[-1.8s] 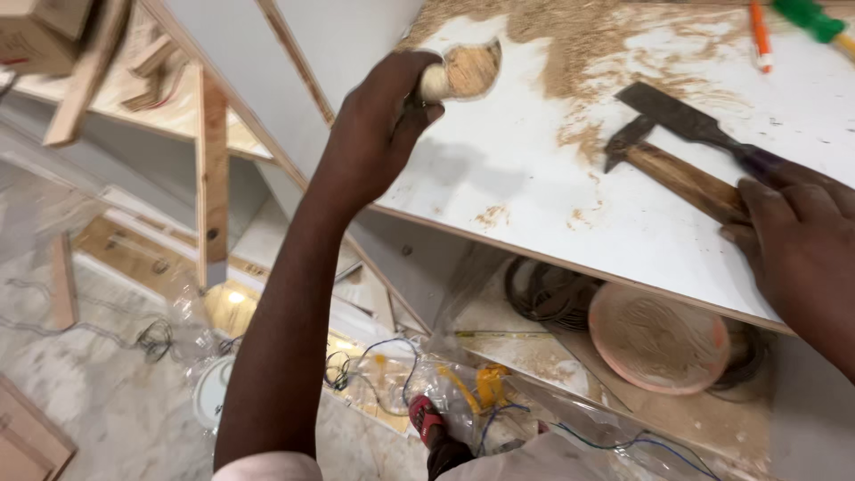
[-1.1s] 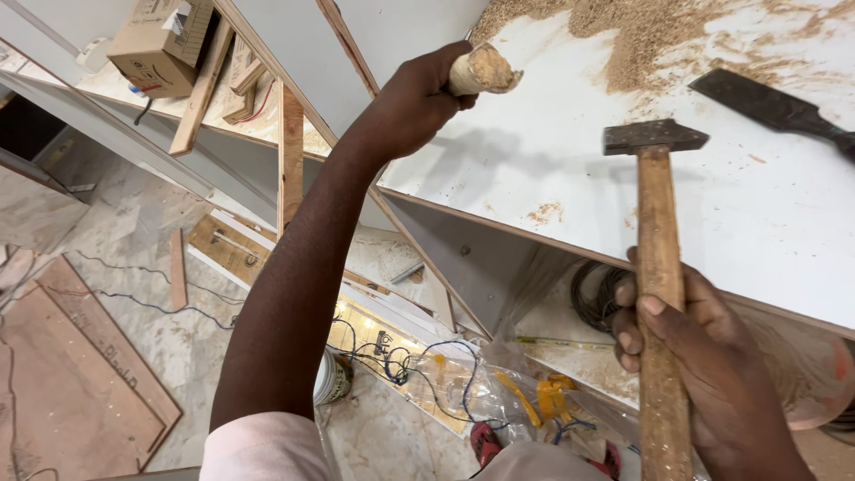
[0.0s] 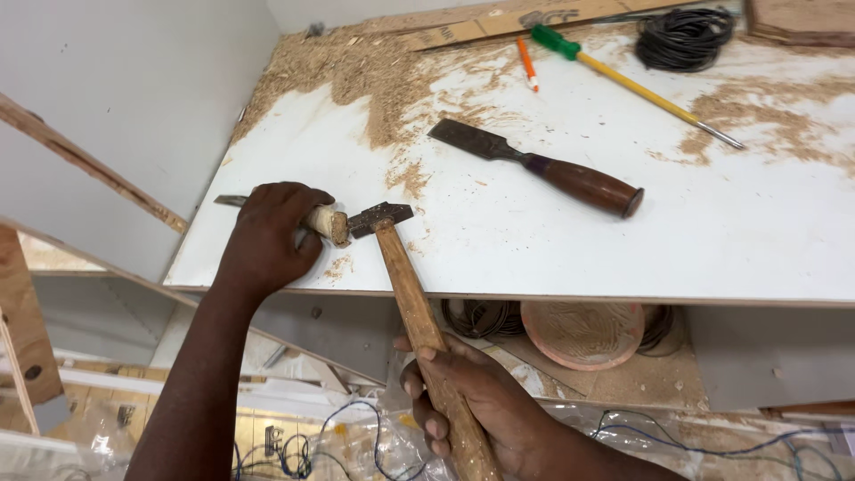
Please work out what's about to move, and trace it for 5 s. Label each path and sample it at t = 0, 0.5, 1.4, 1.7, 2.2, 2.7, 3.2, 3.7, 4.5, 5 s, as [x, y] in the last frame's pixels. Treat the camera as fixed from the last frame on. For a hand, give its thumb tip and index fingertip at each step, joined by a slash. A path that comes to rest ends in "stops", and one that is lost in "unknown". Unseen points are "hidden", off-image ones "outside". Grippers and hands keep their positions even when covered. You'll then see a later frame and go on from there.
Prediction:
wooden-handled hammer: [419, 323] [393, 338] [394, 344] [399, 343] [396, 338] [416, 309] [456, 324] [470, 334] [428, 314] [413, 319]
chisel with pale frayed handle: [287, 211] [275, 228] [243, 185] [243, 195] [239, 222] [243, 228] [251, 233] [245, 229] stops
left hand: [308, 239]/[322, 203] [317, 252]/[320, 214] [274, 207]/[242, 166] [264, 227]/[241, 166] [264, 251]/[246, 205] [266, 255]/[254, 214] [267, 262]/[262, 222] [267, 261]/[255, 224] unknown
right hand: [427, 348]/[403, 347] [386, 352]/[372, 339] [389, 356]/[370, 344] [393, 360]/[374, 344] [382, 387]/[374, 353] [382, 398]/[383, 362] [403, 389]/[410, 358] [414, 388]/[423, 363] [397, 388]/[397, 363] [384, 407]/[385, 379]

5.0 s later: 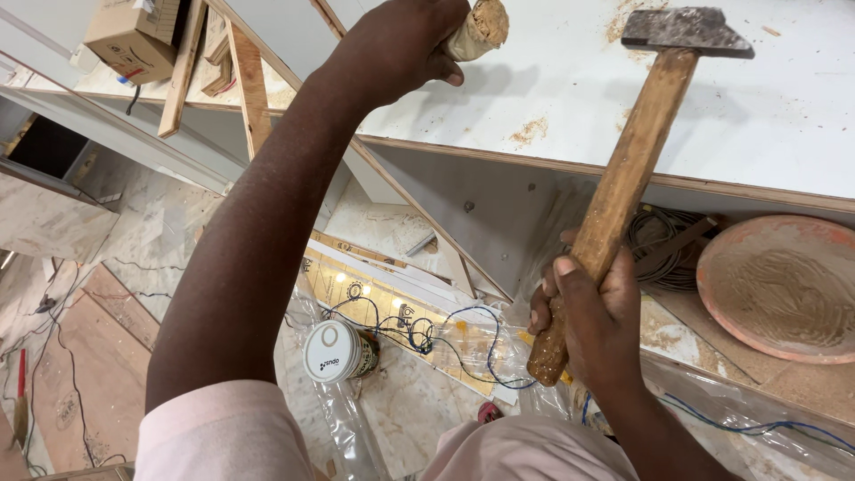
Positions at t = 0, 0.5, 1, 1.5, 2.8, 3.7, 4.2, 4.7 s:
wooden-handled hammer: [628, 174] [672, 173] [604, 183] [574, 189] [555, 203] [682, 171] [635, 174] [622, 175]
chisel with pale frayed handle: [448, 43] [450, 59] [450, 66] [456, 70] [453, 71] [415, 17] [427, 27] [430, 32]
left hand: [462, 78]/[451, 37] [466, 92]/[458, 52] [469, 100]/[460, 57] [470, 104]/[466, 59] [464, 104]/[456, 67] [437, 35]/[427, 0] [449, 50]/[444, 7] [452, 54]/[446, 16]
right hand: [566, 264]/[569, 240] [578, 275]/[589, 244] [547, 282]/[550, 256] [520, 260]/[525, 239] [546, 252]/[551, 245] [606, 253]/[612, 232] [576, 257]/[582, 233] [570, 256]/[574, 234]

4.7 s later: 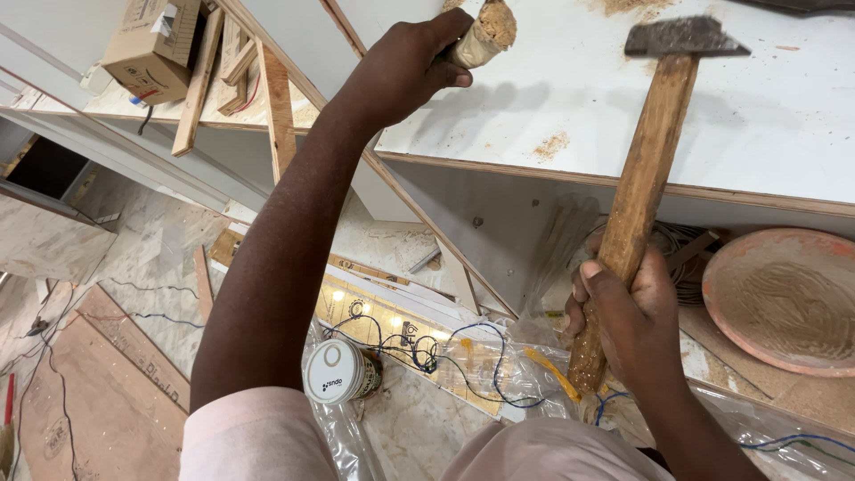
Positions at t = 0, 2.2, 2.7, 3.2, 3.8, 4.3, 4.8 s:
wooden-handled hammer: [641, 187] [685, 182] [623, 174] [591, 163] [549, 49] [528, 26] outside
chisel with pale frayed handle: [452, 53] hidden [457, 45] [400, 18] [386, 7] [367, 8] [365, 12]
right hand: [591, 266]/[593, 245] [631, 261]/[631, 258] [590, 238]/[585, 229] [567, 228]/[569, 220] [546, 115]/[568, 71] [532, 76]/[554, 56] [528, 66]/[554, 39]

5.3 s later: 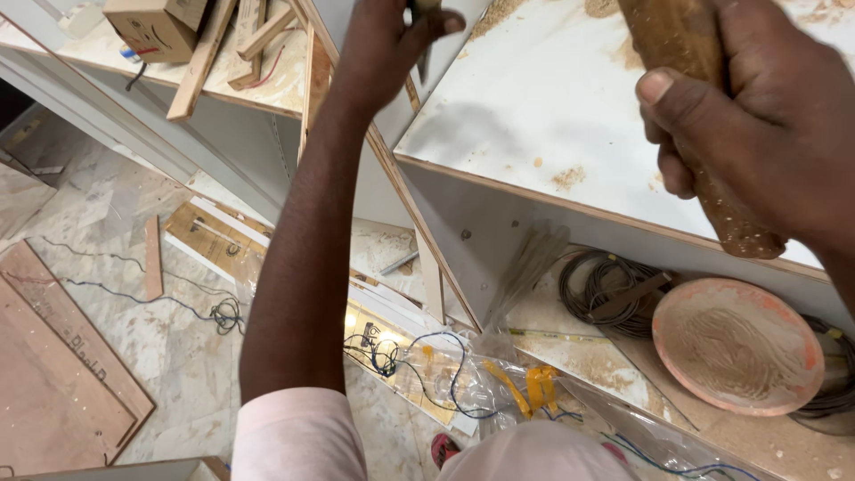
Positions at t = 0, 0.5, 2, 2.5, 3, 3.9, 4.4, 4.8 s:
wooden-handled hammer: [675, 47] [641, 71] [580, 70] [610, 39] [615, 29] [721, 79] [680, 84] [600, 74]
chisel with pale frayed handle: [422, 16] [440, 39] [427, 19] [426, 15] [426, 17] [460, 18] [436, 31] [434, 31]
left hand: [458, 28]/[439, 4] [467, 58]/[448, 5] [460, 32]/outside [456, 27]/[432, 8] [457, 29]/[432, 16] [488, 38]/[473, 12] [466, 27]/[452, 26] [455, 28]/[446, 33]
right hand: [657, 87]/[657, 46] [623, 121]/[642, 104] [595, 89]/[623, 85] [588, 82]/[607, 86] [578, 81]/[605, 77] [702, 109]/[702, 110] [656, 103]/[660, 101] [595, 93]/[612, 93]

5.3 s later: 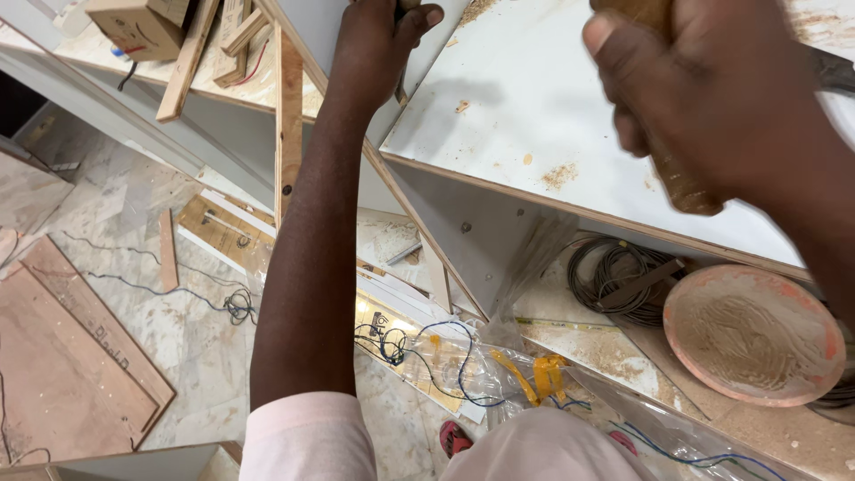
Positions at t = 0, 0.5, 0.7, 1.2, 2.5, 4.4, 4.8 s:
wooden-handled hammer: [635, 20] [611, 51] [733, 23] [673, 73] [580, 110] [660, 194] [673, 80]
chisel with pale frayed handle: [405, 11] [421, 2] [469, 73] [423, 27] [418, 32] [519, 101] [497, 83]
left hand: [437, 9]/[419, 20] [455, 24]/[437, 6] [485, 81]/[474, 58] [444, 38]/outside [443, 44]/[428, 40] [528, 88]/[533, 48] [533, 94]/[515, 61]
right hand: [589, 54]/[616, 77] [600, 89]/[621, 81] [695, 49]/[684, 36] [661, 126]/[664, 119] [558, 166]/[588, 152] [613, 115]/[612, 119] [652, 109]/[648, 115]

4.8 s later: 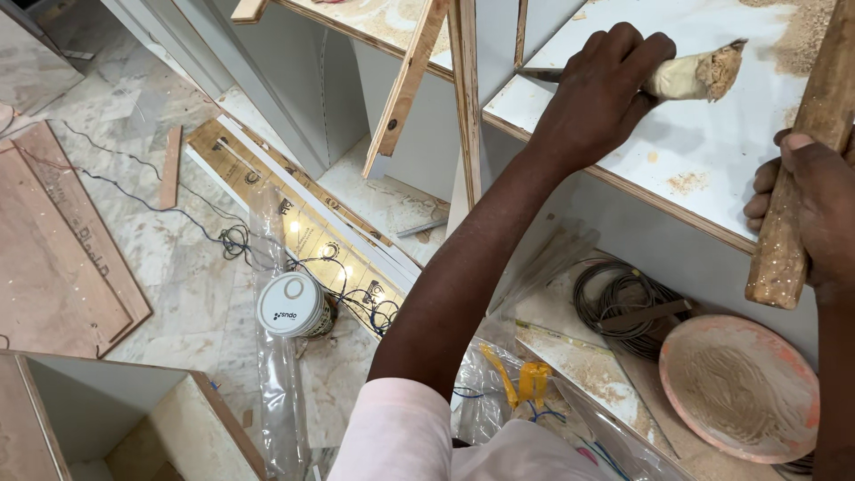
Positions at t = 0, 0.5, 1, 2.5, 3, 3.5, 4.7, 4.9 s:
wooden-handled hammer: [822, 120] [826, 117] [725, 193] [766, 228] [751, 220] [772, 221] [809, 252] [771, 249]
chisel with pale frayed handle: [635, 77] [623, 49] [631, 60] [632, 68] [622, 65] [623, 64] [646, 90] [641, 90]
left hand: [666, 99]/[669, 59] [647, 67]/[648, 25] [657, 76]/[652, 43] [656, 83]/[663, 50] [645, 78]/[654, 46] [642, 78]/[651, 47] [672, 103]/[680, 77] [675, 101]/[670, 66]
right hand: [793, 143]/[774, 150] [795, 148]/[785, 143] [692, 240]/[693, 237] [705, 289]/[704, 276] [694, 282]/[694, 268] [711, 286]/[713, 265] [738, 304]/[732, 287] [716, 308]/[707, 290]

